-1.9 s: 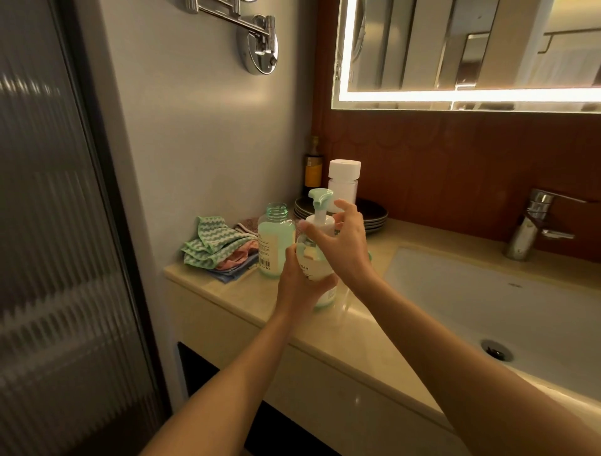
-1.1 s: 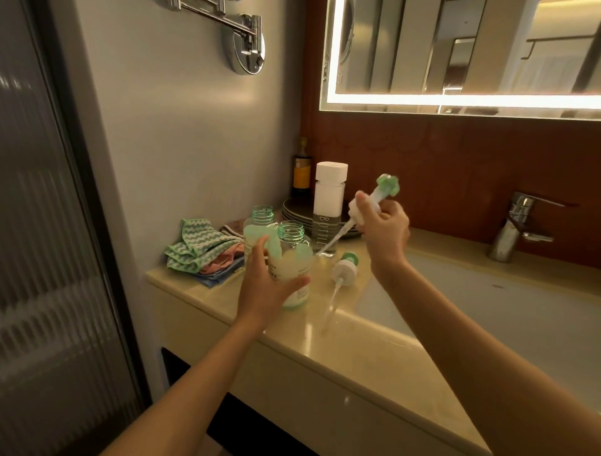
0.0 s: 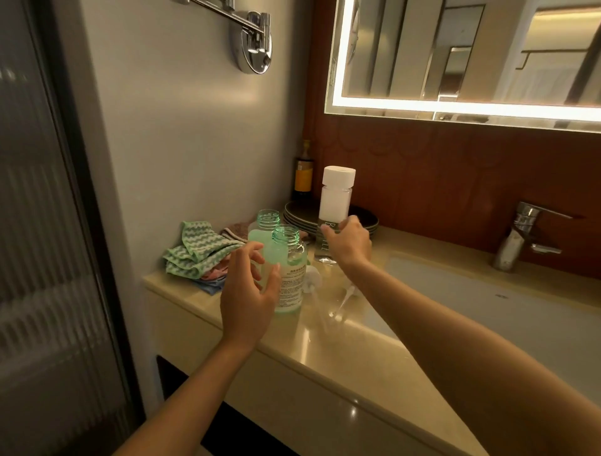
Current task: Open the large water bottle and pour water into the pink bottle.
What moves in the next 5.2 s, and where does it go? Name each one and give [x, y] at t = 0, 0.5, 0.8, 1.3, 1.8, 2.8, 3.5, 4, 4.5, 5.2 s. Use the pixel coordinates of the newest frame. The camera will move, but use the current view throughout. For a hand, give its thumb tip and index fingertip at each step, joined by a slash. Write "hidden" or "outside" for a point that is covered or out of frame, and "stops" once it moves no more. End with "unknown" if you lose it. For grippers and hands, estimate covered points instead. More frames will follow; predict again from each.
large clear water bottle: [333, 218] [329, 215] [330, 220] [357, 196] [558, 403] [536, 372] [536, 378] [516, 366] [508, 362] [480, 350]
white square bottle cap: [339, 177] [338, 174] [339, 177] [367, 136] [429, 223] [455, 238] [444, 235] [449, 234] [443, 233] [457, 242]
left hand: [279, 263]/[265, 246] [272, 244]/[262, 234] [272, 240]/[263, 230] [295, 226]/[286, 213] [344, 274]/[352, 269] [449, 303]/[404, 254] [463, 313]/[408, 255] [460, 312]/[407, 253] [462, 316]/[407, 254] [460, 318]/[406, 256]
right hand: [323, 224]/[340, 224] [315, 195]/[353, 189] [312, 204]/[339, 197] [333, 166]/[365, 160] [383, 260]/[411, 236] [423, 222]/[408, 185] [402, 235]/[413, 184] [402, 230]/[404, 193] [394, 231]/[411, 195] [413, 226]/[396, 197]

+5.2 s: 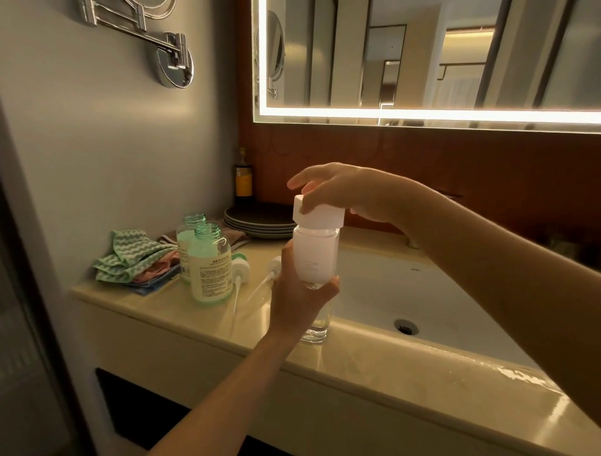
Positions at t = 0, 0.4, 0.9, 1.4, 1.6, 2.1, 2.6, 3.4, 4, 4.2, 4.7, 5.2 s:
large clear water bottle: [316, 283] [315, 283] [315, 284] [307, 277] [291, 271] [273, 270] stops
white square bottle cap: [318, 212] [317, 211] [318, 211] [333, 190] [355, 228] [328, 330] hidden hidden hidden hidden [326, 328] [326, 328]
large clear water bottle: hidden hidden hidden hidden hidden hidden outside outside outside outside [563, 326] [537, 332]
white square bottle cap: hidden hidden hidden hidden hidden hidden outside outside outside outside [580, 236] [560, 243]
left hand: [345, 278]/[304, 235] [344, 280]/[304, 236] [341, 281]/[302, 238] [335, 281]/[295, 238] [320, 274]/[277, 232] [295, 268]/[248, 236] [398, 276]/[366, 247] outside outside outside [590, 325]/[565, 275] [571, 333]/[544, 277]
right hand: [292, 206]/[284, 185] [290, 211]/[290, 183] [293, 215]/[286, 188] [312, 190]/[329, 160] [337, 237]/[356, 203] [314, 345]/[317, 295] [386, 307]/[388, 273] outside outside outside [563, 235]/[587, 209] [552, 233]/[556, 194]

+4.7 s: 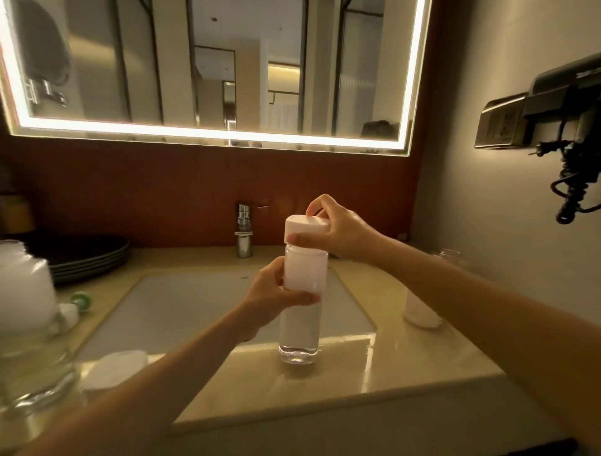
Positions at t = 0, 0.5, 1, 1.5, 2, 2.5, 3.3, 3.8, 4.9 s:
large clear water bottle: [302, 303] [290, 313] stops
white square bottle cap: [306, 231] [292, 239] [292, 238] [290, 241] [291, 241] [290, 241] [289, 240] [289, 242] [286, 245]
left hand: [319, 296]/[306, 262] [306, 307]/[292, 267] [304, 308]/[291, 269] [303, 309]/[291, 269] [304, 307]/[291, 269] [302, 309]/[290, 271] [302, 308]/[291, 272] stops
right hand: [286, 233]/[304, 211] [271, 234]/[285, 201] [264, 230]/[273, 203] [259, 227]/[269, 199] [269, 233]/[271, 205] [260, 234]/[272, 197] [264, 247]/[268, 217] [270, 246]/[270, 225] [256, 232]/[266, 201]

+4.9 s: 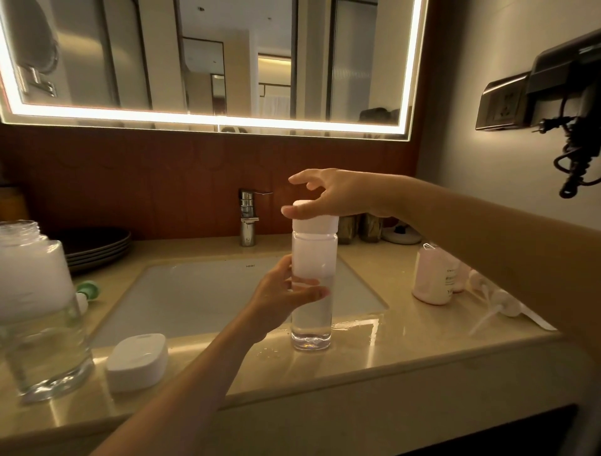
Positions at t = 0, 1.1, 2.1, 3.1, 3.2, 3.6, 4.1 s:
large clear water bottle: [313, 291] [313, 291] [313, 281] [324, 274] [326, 275] [328, 274] [289, 260]
white square bottle cap: [315, 217] [319, 218] [359, 268] [401, 319] stops
pink soap bottle: [435, 273] [435, 273] [435, 273] [440, 270] [442, 270] [436, 270] [375, 251]
left hand: [325, 288]/[311, 254] [327, 291]/[313, 258] [330, 287]/[303, 258] [344, 282]/[311, 252] [347, 282]/[314, 252] [351, 290]/[318, 257] [314, 275]/[280, 241]
right hand: [282, 207]/[286, 179] [279, 200]/[306, 200] [338, 265]/[354, 249] [413, 258]/[465, 247] [411, 257]/[466, 243] [410, 264]/[456, 245] [346, 241]/[381, 214]

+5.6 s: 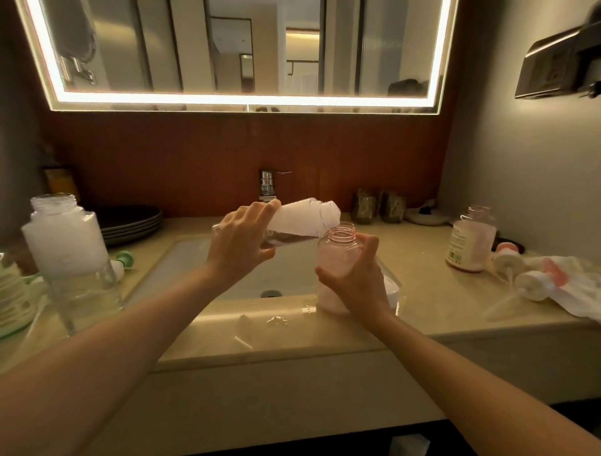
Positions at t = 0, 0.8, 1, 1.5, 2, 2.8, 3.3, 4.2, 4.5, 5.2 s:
large clear water bottle: [280, 222] [276, 213] stops
left hand: [276, 250]/[275, 204] [269, 243]/[275, 195] [269, 242]/[276, 195] [269, 243]/[277, 195] [267, 241]/[277, 192] [265, 239]/[278, 191] [265, 239]/[278, 190] [267, 236]/[281, 190] stops

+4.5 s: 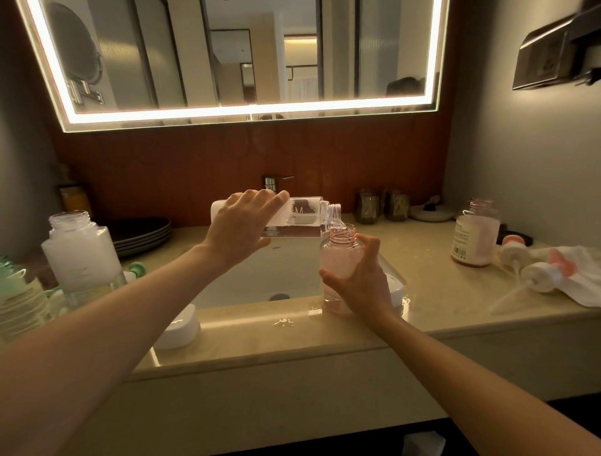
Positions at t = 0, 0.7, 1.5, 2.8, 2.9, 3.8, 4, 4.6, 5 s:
large clear water bottle: [279, 215] [279, 215] [279, 215] [295, 227] [305, 227] [383, 212] [384, 216] [375, 206] [337, 208]
pink soap bottle: [343, 270] [343, 269] [342, 270] [367, 231] [390, 228] [434, 241] [434, 241] [434, 241] hidden
pink soap bottle: [475, 234] [475, 234] [475, 234] [475, 234] [475, 234] [475, 234] [473, 231] [506, 199] [413, 211]
left hand: [271, 241]/[281, 196] [272, 240]/[282, 195] [270, 241]/[281, 195] [311, 246]/[286, 206] [322, 242]/[294, 209] [401, 224]/[370, 195] [403, 228]/[373, 199] [394, 223]/[363, 188] [356, 227]/[322, 189]
right hand: [317, 272]/[354, 235] [318, 272]/[355, 234] [318, 271]/[355, 235] [350, 227]/[377, 193] [372, 222]/[401, 191] [463, 213]/[506, 196] [450, 221]/[497, 199] [480, 188]/[533, 166] [389, 199]/[432, 170]

